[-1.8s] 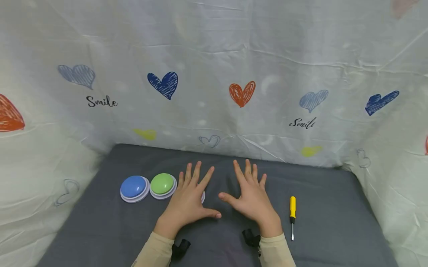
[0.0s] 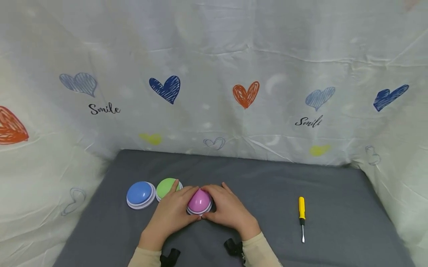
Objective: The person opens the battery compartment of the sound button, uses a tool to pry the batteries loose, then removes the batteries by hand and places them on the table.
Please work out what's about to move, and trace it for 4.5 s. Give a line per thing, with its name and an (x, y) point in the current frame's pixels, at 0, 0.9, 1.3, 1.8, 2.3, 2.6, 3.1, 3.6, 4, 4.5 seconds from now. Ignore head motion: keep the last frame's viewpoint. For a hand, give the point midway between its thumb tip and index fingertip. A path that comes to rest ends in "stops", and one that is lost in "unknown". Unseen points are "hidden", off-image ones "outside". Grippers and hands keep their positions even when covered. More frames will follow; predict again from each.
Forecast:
pink sound button with white base: (199, 202) (226, 210) (230, 211) (233, 212) (234, 212) (234, 212) (236, 212) stops
left hand: (188, 200) (214, 207) (219, 208) (221, 208) (222, 208) (223, 208) (223, 207) (225, 206) stops
right hand: (190, 200) (215, 206) (221, 207) (225, 208) (224, 209) (224, 208) (225, 208) stops

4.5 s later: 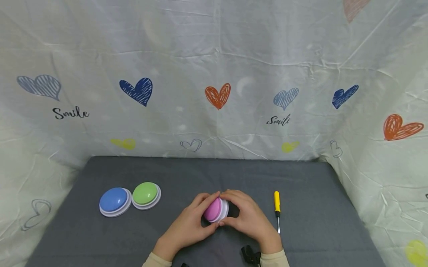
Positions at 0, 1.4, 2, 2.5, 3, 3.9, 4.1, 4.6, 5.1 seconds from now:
right hand: (207, 207) (203, 207) (202, 208) (203, 208) (203, 208) (200, 209) (201, 208) (200, 210) (199, 213)

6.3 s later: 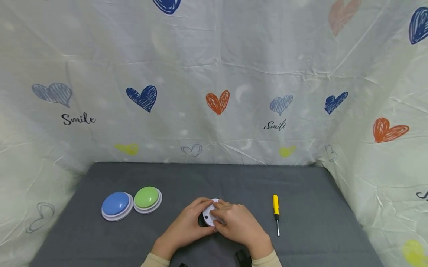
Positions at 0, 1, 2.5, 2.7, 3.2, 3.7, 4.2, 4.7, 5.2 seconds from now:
right hand: (200, 215) (202, 216) (201, 218) (200, 219) (201, 218) (203, 215) (201, 216) (205, 210) (210, 209)

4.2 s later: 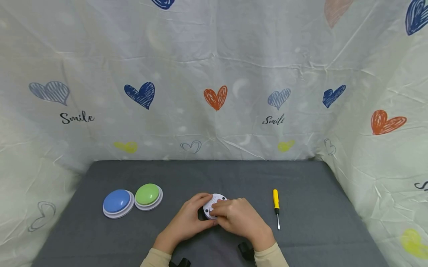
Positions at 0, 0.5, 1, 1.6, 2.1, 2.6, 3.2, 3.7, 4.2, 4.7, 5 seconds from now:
small white battery cover: hidden hidden (224, 204) (228, 207) (241, 197) (284, 179) (306, 169) (311, 170) stops
right hand: (201, 212) (205, 206) (210, 205) (213, 208) (228, 197) (269, 180) (289, 169) (295, 169) stops

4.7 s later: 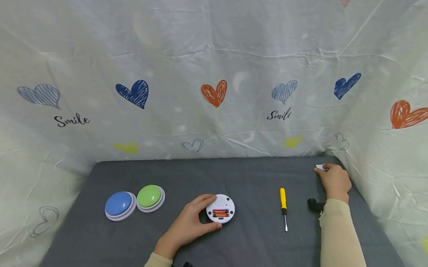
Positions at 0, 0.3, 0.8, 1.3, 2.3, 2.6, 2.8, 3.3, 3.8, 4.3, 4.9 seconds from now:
yellow-handled screwdriver: (284, 205) (284, 205) (284, 205) (284, 205) (284, 205) (282, 203) (282, 204) (280, 207) (280, 191) (255, 188) (238, 200)
right hand: (304, 167) (305, 166) (307, 165) (298, 174) (267, 186) (262, 193) (260, 196) (260, 199) (260, 178) (235, 182) (220, 192)

